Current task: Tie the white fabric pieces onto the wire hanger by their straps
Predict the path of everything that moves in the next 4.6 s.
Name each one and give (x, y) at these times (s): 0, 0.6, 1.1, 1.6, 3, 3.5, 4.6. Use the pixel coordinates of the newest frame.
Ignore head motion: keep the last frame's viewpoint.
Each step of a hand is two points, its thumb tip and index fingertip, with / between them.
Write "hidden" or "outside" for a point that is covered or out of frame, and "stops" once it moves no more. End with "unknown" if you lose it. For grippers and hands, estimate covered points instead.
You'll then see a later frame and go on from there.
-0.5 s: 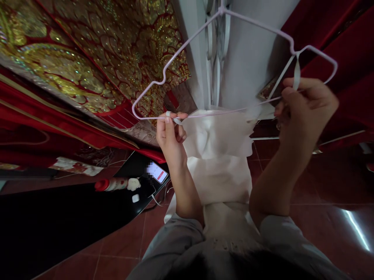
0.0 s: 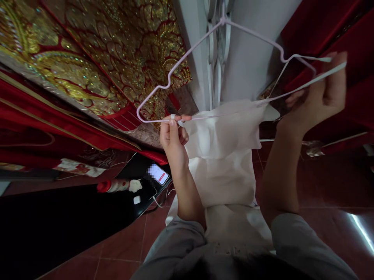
pink wire hanger: (227, 76) (227, 74) (215, 76) (224, 77) (226, 75) (223, 76) (219, 76)
white strappy garment: (222, 158) (219, 159) (216, 161) (214, 159) (223, 158) (219, 160) (219, 161)
left hand: (175, 116)/(180, 122) (175, 117)/(181, 120) (147, 128)/(141, 121) (166, 93)/(159, 84) (178, 114)/(177, 117) (181, 122)/(190, 126) (170, 114)/(175, 118)
right hand: (317, 74)/(333, 50) (261, 88)/(275, 58) (233, 126)/(243, 103) (235, 125)/(248, 104) (299, 86)/(333, 51) (230, 125)/(230, 111) (261, 106)/(260, 115)

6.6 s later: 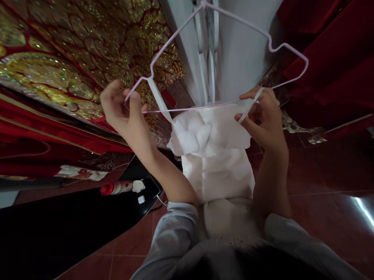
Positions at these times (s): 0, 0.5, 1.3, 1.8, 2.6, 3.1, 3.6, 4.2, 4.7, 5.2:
pink wire hanger: (212, 65) (220, 63) (227, 62) (216, 67) (212, 65) (216, 66) (216, 64) (221, 66) (218, 66) (216, 67)
left hand: (138, 93)/(127, 88) (146, 104)/(136, 103) (154, 103)/(142, 108) (176, 113)/(184, 125) (150, 106)/(161, 111) (152, 105)/(163, 113) (153, 107)/(164, 115) (136, 124)/(136, 115) (147, 89)/(152, 97) (161, 110)/(164, 111)
right hand: (233, 119)/(238, 101) (298, 81)/(314, 71) (256, 95)/(261, 71) (225, 117)/(221, 107) (239, 107)/(233, 93) (274, 66)/outside unknown

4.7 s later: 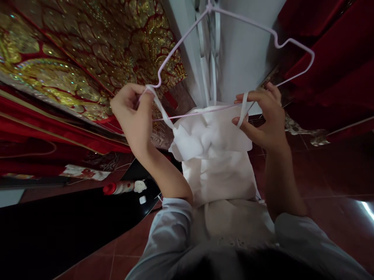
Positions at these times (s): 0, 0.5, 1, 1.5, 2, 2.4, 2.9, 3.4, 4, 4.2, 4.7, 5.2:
left hand: (149, 91)/(154, 98) (163, 111)/(165, 112) (158, 114)/(159, 116) (167, 118)/(175, 120) (128, 113)/(130, 100) (160, 113)/(168, 117) (159, 112)/(168, 118) (165, 113)/(173, 118) (154, 100)/(142, 91) (155, 91)/(147, 90) (153, 95)/(153, 96) (168, 110)/(167, 111)
right hand: (231, 121)/(235, 105) (240, 122)/(253, 90) (284, 54)/(293, 28) (220, 127)/(219, 110) (229, 122)/(225, 107) (242, 117)/(244, 99) (281, 65)/(280, 40) (244, 112)/(249, 97) (229, 121)/(233, 110) (228, 123)/(234, 112) (224, 124)/(232, 111) (252, 113)/(274, 90)

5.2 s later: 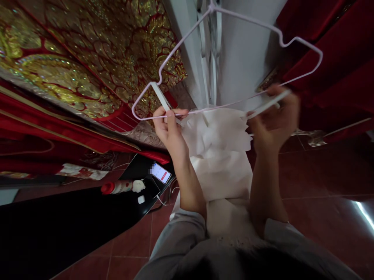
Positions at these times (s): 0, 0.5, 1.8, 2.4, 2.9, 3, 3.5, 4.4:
pink wire hanger: (221, 68) (223, 66) (206, 68) (219, 67) (220, 68) (216, 69) (217, 69) (228, 66)
left hand: (169, 108)/(168, 109) (169, 109)/(168, 111) (162, 109)/(175, 112) (168, 109)/(177, 117) (172, 111)/(182, 118) (174, 112)/(183, 116) (148, 99)/(139, 90) (158, 110)/(160, 108)
right hand: (252, 113)/(275, 90) (274, 70)/(297, 32) (219, 128)/(217, 111) (287, 77)/(297, 39) (246, 110)/(264, 79) (231, 115)/(257, 74) (238, 110)/(267, 67) unknown

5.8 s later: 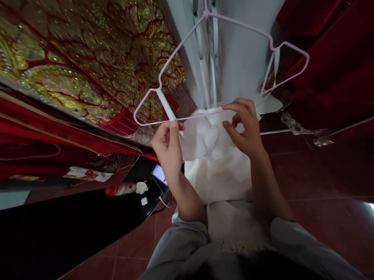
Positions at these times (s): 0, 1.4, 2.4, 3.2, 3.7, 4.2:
pink wire hanger: (216, 73) (214, 73) (225, 70) (222, 71) (224, 68) (231, 68)
left hand: (173, 122)/(181, 130) (160, 117)/(168, 121) (163, 126)/(161, 118) (151, 100)/(147, 99) (163, 111)/(163, 114) (169, 112)/(165, 116)
right hand: (225, 123)/(222, 110) (249, 105)/(251, 107) (244, 106)/(250, 79) (248, 108)/(236, 101) (289, 81)/(308, 65) (289, 67)/(311, 52)

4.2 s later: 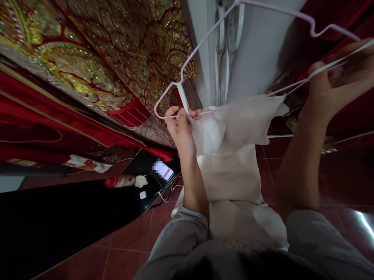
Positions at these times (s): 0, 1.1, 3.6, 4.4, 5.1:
pink wire hanger: (251, 65) (234, 68) (247, 67) (235, 65) (245, 60)
left hand: (181, 105)/(176, 109) (185, 112)/(186, 113) (176, 84)/(164, 79) (168, 105)/(178, 110) (168, 105)/(175, 109)
right hand: (313, 69)/(338, 55) (224, 124)/(224, 106) (240, 122)/(246, 102) (297, 99)/(324, 74) (289, 90)/(296, 43)

